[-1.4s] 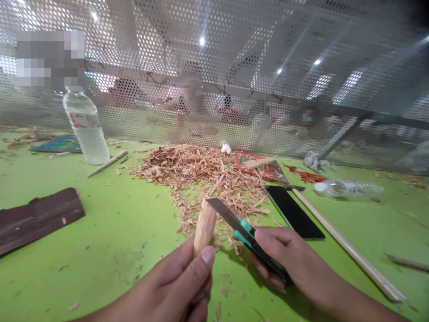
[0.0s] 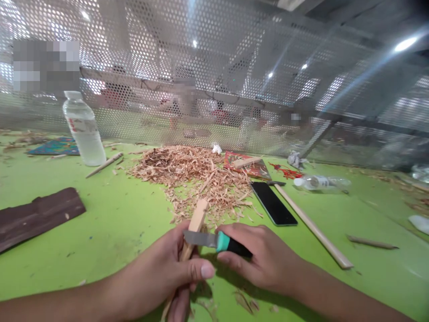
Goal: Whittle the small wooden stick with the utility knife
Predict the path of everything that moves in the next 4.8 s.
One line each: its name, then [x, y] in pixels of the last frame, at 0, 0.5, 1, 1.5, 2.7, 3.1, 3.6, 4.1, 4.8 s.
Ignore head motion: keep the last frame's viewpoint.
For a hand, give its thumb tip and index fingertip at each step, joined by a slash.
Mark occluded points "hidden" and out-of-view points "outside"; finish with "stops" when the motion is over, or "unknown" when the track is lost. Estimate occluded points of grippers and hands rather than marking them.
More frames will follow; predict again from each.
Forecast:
small carved wooden stick: [189, 245] [188, 238] [188, 236] [190, 234] [190, 234] [188, 235] [187, 233] [187, 233] [195, 247]
teal and black utility knife: [224, 242] [220, 247] [221, 246] [222, 248] [223, 248] [220, 248] [218, 246] [219, 240] [231, 228]
left hand: [223, 263]/[204, 258] [225, 258]/[194, 287] [222, 251]/[187, 298] [221, 260]/[189, 300] [222, 259]/[202, 284] [217, 247]/[202, 268] [217, 243]/[203, 270] [213, 243]/[194, 280] [225, 267]/[215, 261]
right hand: [215, 258]/[218, 249] [211, 264]/[219, 256] [212, 261]/[218, 253] [210, 263]/[220, 265] [212, 262]/[222, 265] [210, 261]/[218, 263] [206, 256]/[213, 254] [212, 253]/[214, 229] [210, 249]/[218, 243]

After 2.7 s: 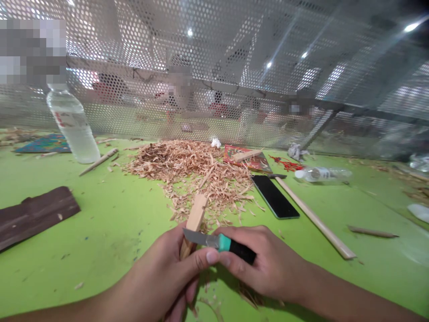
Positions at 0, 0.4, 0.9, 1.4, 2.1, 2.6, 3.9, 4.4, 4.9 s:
small carved wooden stick: [190, 231] [189, 232] [187, 230] [187, 230] [196, 244] [198, 243] [204, 236] stops
teal and black utility knife: [225, 243] [222, 243] [219, 242] [221, 235] [233, 224] [232, 221] [226, 230] [236, 219] [226, 229]
left hand: [225, 256]/[204, 281] [219, 243]/[204, 264] [219, 239]/[205, 266] [215, 239]/[196, 277] [227, 263]/[217, 257] [221, 255]/[215, 252] [220, 272]/[214, 280] [214, 238]/[209, 235] [220, 258]/[214, 275]
right hand: [215, 258]/[224, 260] [212, 258]/[220, 258] [208, 254]/[215, 250] [214, 249]/[215, 224] [212, 245]/[220, 239] [217, 234]/[221, 240] [221, 239]/[223, 244] [222, 231]/[226, 237] [220, 237]/[221, 243]

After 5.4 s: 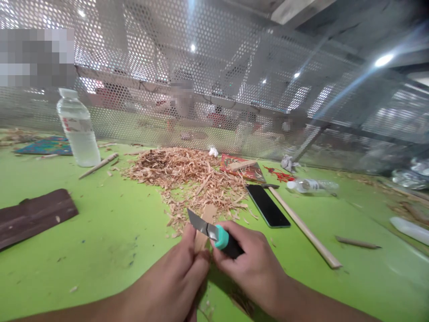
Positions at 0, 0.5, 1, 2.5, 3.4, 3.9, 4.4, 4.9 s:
small carved wooden stick: [200, 241] [195, 232] [196, 230] [202, 221] [202, 223] [201, 220] stops
teal and black utility knife: [222, 237] [246, 203] [243, 205] [223, 233] [223, 241] [222, 235] stops
left hand: [217, 277]/[211, 285] [220, 237]/[206, 225] [186, 200]/[214, 226] [214, 247]/[212, 251] [217, 250]/[212, 257] [217, 246]/[213, 258] [215, 247]/[213, 251] [215, 242]/[212, 253]
right hand: [218, 248]/[213, 245] [232, 208]/[235, 216] [230, 208]/[233, 216] [218, 244]/[217, 236] [218, 254]/[214, 241] [221, 241]/[215, 221] [222, 244]/[216, 223] [220, 247]/[216, 222]

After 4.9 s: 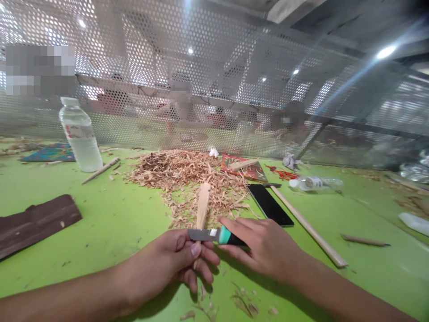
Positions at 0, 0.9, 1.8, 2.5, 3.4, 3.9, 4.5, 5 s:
left hand: [215, 243]/[213, 254] [215, 249]/[208, 260] [218, 235]/[196, 264] [225, 238]/[208, 257] [220, 232]/[198, 253] [228, 238]/[203, 263] [216, 221]/[196, 259] [221, 234]/[205, 257]
right hand: [222, 249]/[217, 224] [217, 254]/[221, 242] [212, 250]/[215, 228] [210, 251]/[212, 235] [217, 242]/[216, 222] [214, 250]/[212, 223] [216, 240]/[216, 217] [217, 235]/[217, 220]

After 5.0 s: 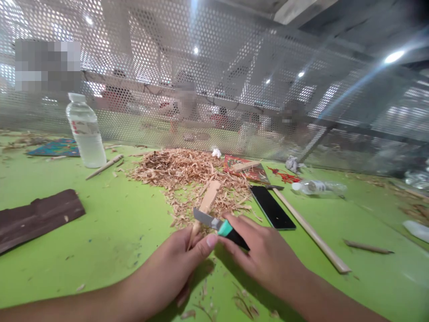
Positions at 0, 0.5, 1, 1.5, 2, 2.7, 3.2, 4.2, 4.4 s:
small carved wooden stick: [201, 215] [198, 216] [201, 216] [201, 216] [199, 215] [200, 216] [220, 235] [203, 225] [202, 225]
teal and black utility knife: [225, 229] [220, 233] [228, 223] [222, 233] [222, 231] [240, 215] [247, 214] [227, 241] [226, 242]
left hand: [224, 234]/[207, 257] [222, 227]/[198, 255] [222, 231]/[208, 252] [220, 228]/[196, 256] [217, 224]/[193, 256] [212, 221]/[196, 255] [222, 243]/[215, 294] [225, 246]/[213, 257] [225, 246]/[205, 261]
right hand: [220, 236]/[220, 220] [216, 243]/[215, 221] [222, 232]/[222, 212] [219, 242]/[216, 218] [219, 240]/[218, 215] [229, 221]/[229, 219] [228, 217]/[236, 229] [220, 252]/[219, 236] [219, 256]/[216, 233]

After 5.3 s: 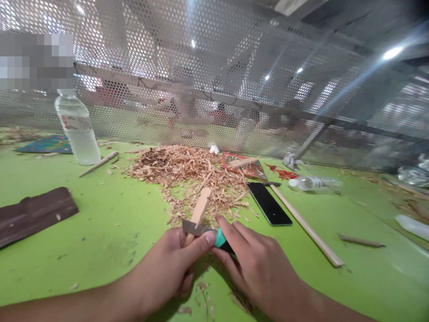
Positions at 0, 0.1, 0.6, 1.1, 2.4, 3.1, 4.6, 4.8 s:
teal and black utility knife: [220, 238] [221, 234] [237, 215] [235, 217] [221, 244] [221, 244] [227, 227] [237, 218]
left hand: [222, 230]/[201, 258] [219, 226]/[200, 253] [216, 229]/[197, 252] [206, 231]/[205, 241] [215, 240]/[204, 267] [217, 239]/[203, 260] [220, 227]/[208, 254] [225, 238]/[202, 252]
right hand: [215, 246]/[212, 219] [216, 244]/[214, 216] [230, 219]/[227, 202] [227, 222]/[224, 207] [212, 254]/[210, 227] [212, 253]/[209, 225] [222, 240]/[227, 205] [232, 223]/[231, 197]

